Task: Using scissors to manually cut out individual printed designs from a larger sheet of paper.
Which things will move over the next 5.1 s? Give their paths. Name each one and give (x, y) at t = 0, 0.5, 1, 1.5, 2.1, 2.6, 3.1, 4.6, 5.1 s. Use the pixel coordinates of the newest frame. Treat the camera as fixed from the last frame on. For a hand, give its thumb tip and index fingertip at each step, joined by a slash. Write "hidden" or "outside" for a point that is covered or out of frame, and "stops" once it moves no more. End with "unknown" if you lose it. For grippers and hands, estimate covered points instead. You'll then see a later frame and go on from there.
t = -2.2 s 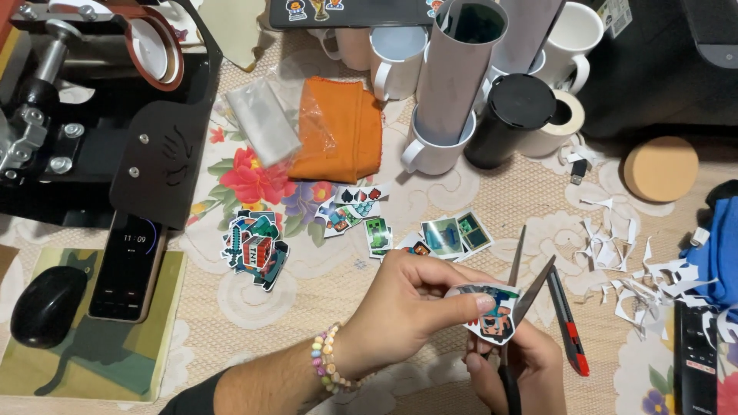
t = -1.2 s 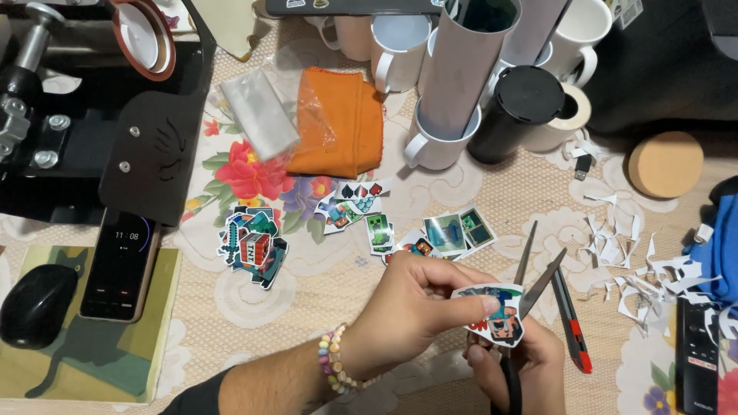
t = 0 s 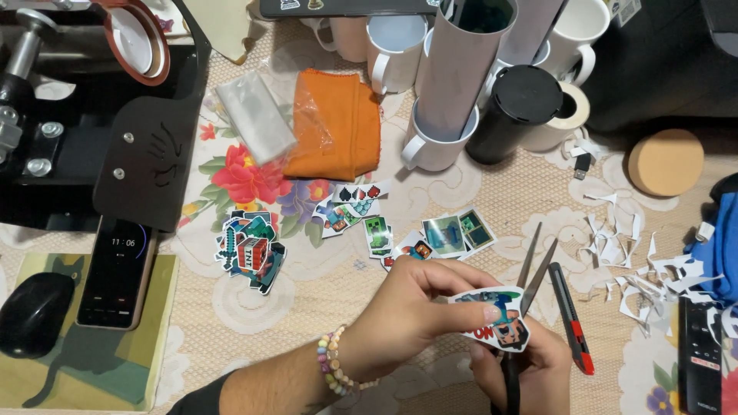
black-handled scissors: (513, 334) (501, 330) (498, 326) (501, 326) (496, 327) (479, 279) (472, 280) (483, 280) (480, 279)
printed Minecraft "NOoo" sticker: (496, 317) (473, 286) (469, 269) (472, 279) (464, 279) (433, 243) (430, 244) (439, 263) (428, 263)
left hand: (498, 315)/(498, 310) (482, 281)/(477, 290) (486, 264)/(466, 282) (489, 277)/(461, 300) (484, 280)/(423, 287) (450, 242)/(419, 262) (445, 242)/(406, 264) (456, 263)/(439, 273) (447, 266)/(429, 274)
right hand: (472, 344)/(482, 345) (463, 350)/(485, 361) (459, 352)/(482, 355) (458, 351)/(483, 351) (458, 351)/(482, 356) (445, 312)/(463, 309) (439, 313)/(463, 311) (448, 310)/(467, 313) (450, 311)/(460, 314)

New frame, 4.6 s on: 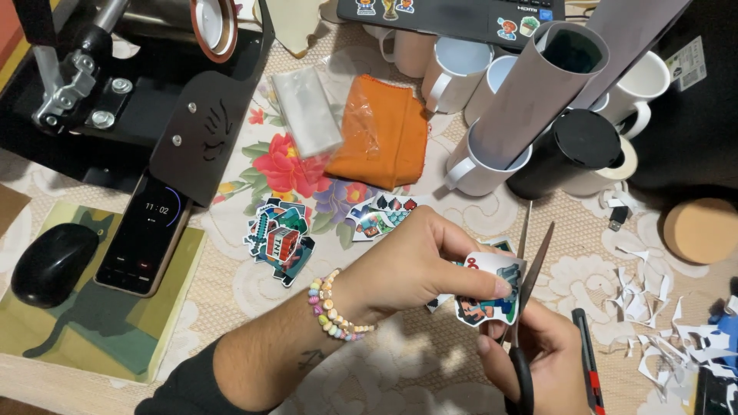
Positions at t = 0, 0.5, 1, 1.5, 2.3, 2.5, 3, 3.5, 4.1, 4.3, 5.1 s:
black-handled scissors: (515, 312) (513, 312) (525, 297) (531, 302) (536, 299) (538, 301) (537, 303) (529, 305) (526, 310) (524, 314) (521, 317)
printed Minecraft "NOoo" sticker: (490, 288) (479, 286) (504, 264) (511, 273) (514, 272) (515, 272) (508, 255) (503, 246) (496, 256) (490, 258) (490, 266)
left hand: (508, 291)/(488, 298) (499, 293)/(478, 297) (520, 276)/(508, 303) (527, 289)/(518, 305) (529, 290)/(522, 302) (531, 291)/(523, 306) (513, 268)/(518, 247) (505, 254)/(511, 240) (496, 267)/(488, 261) (492, 271)/(469, 274) (489, 278)/(472, 279)
right hand: (476, 337)/(494, 343) (477, 338)/(487, 343) (485, 316)/(500, 328) (492, 316)/(497, 293) (495, 315)/(504, 314) (499, 316)/(510, 322) (494, 322)/(511, 330) (487, 325)/(506, 337) (487, 339)/(508, 343) (490, 348)/(514, 354) (497, 355)/(516, 356)

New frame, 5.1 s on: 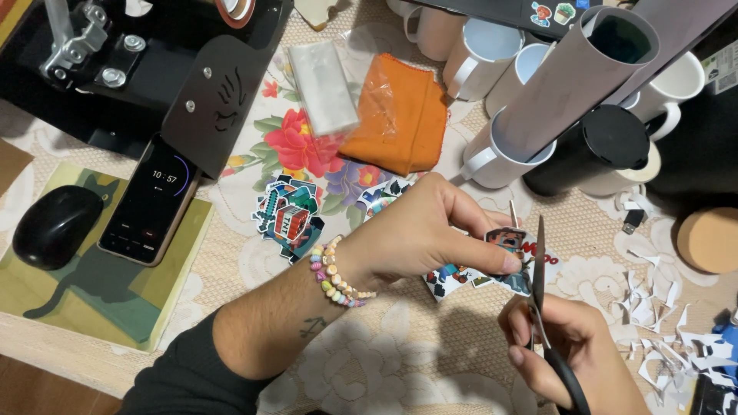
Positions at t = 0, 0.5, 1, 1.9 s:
left hand: (515, 269)/(495, 268) (518, 273)/(501, 271) (520, 278)/(517, 269) (521, 284)/(525, 253)

